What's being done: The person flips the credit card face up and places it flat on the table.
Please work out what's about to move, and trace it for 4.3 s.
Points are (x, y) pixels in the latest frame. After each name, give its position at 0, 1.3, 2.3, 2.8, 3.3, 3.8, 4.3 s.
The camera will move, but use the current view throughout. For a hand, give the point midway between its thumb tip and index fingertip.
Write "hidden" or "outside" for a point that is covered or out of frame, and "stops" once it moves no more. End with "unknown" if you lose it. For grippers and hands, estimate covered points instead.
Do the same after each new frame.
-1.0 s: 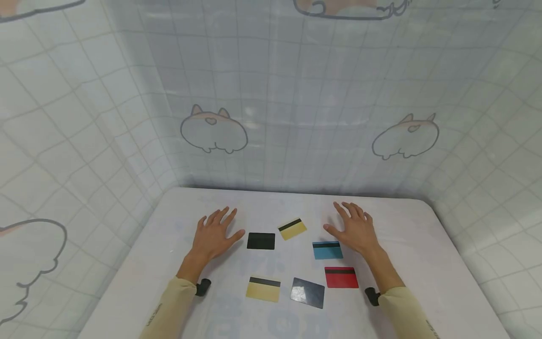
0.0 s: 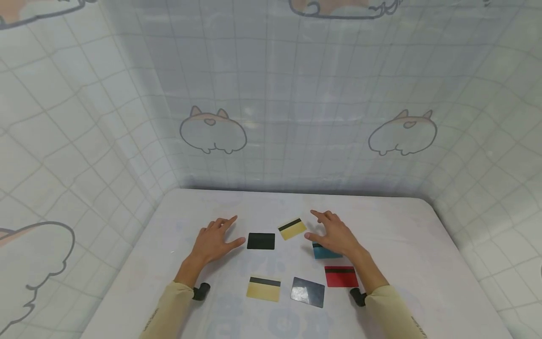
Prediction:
left hand: (232, 230) (240, 238) (244, 240) stops
right hand: (302, 225) (274, 235) (268, 238) stops

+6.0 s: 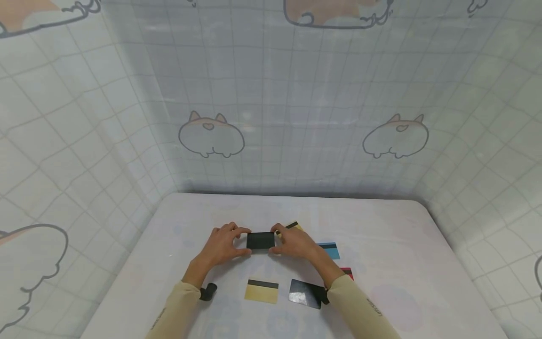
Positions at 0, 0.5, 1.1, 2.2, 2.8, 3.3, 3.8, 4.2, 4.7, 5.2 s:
black VIP card: (261, 240) (262, 237) (264, 233) (267, 233) (268, 236) (270, 232) (273, 228) (272, 229) stops
left hand: (242, 245) (242, 244) (247, 242) (255, 243) (255, 246) (252, 244) (253, 242) (253, 236) (255, 233) (258, 237)
right hand: (263, 243) (262, 237) (263, 232) (259, 235) (259, 238) (261, 235) (263, 232) (263, 233) (265, 233) (265, 237)

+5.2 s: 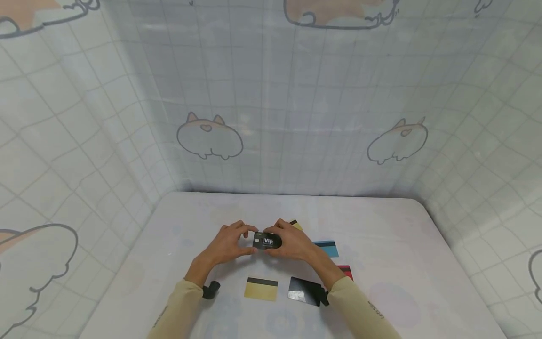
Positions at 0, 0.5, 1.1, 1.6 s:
black VIP card: (267, 240) (265, 245) (263, 254) (262, 260)
left hand: (249, 244) (247, 249) (244, 257) (242, 263)
right hand: (256, 244) (259, 250) (261, 259) (259, 266)

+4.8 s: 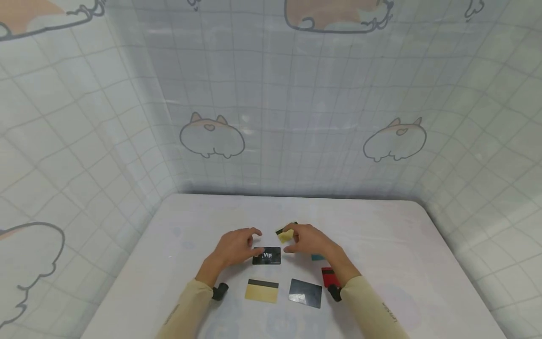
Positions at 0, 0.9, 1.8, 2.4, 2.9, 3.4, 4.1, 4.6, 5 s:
left hand: (254, 246) (267, 238) (272, 232) (273, 232) (275, 235) stops
right hand: (276, 243) (288, 233) (290, 225) (289, 226) (292, 229) (292, 231) (292, 234) stops

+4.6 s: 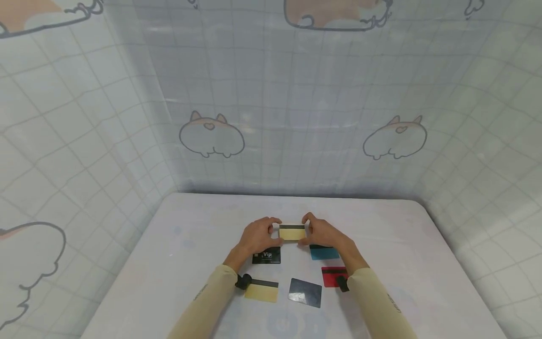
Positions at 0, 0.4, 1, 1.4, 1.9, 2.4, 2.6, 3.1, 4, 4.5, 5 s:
gold card with black stripe: (292, 233) (291, 234) (292, 233) (291, 230) (292, 223) (296, 218) (298, 217) (300, 219) (296, 223) (294, 227) (293, 228)
right hand: (294, 235) (293, 236) (292, 233) (290, 230) (291, 222) (290, 218) (290, 217) (289, 218) (285, 226) (282, 231) (282, 232)

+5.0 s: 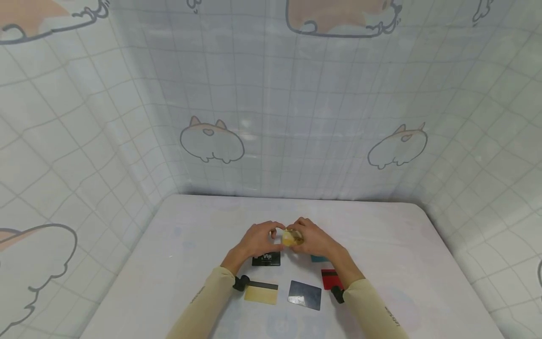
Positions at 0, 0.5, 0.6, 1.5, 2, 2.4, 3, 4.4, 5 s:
gold card with black stripe: (292, 237) (292, 240) (291, 240) (286, 242) (283, 246) (277, 246) (271, 244) stops
left hand: (278, 240) (274, 241) (274, 241) (268, 244) (264, 246) (259, 248) (252, 246) stops
right hand: (281, 241) (286, 244) (287, 244) (286, 246) (284, 249) (278, 250) (272, 247) stops

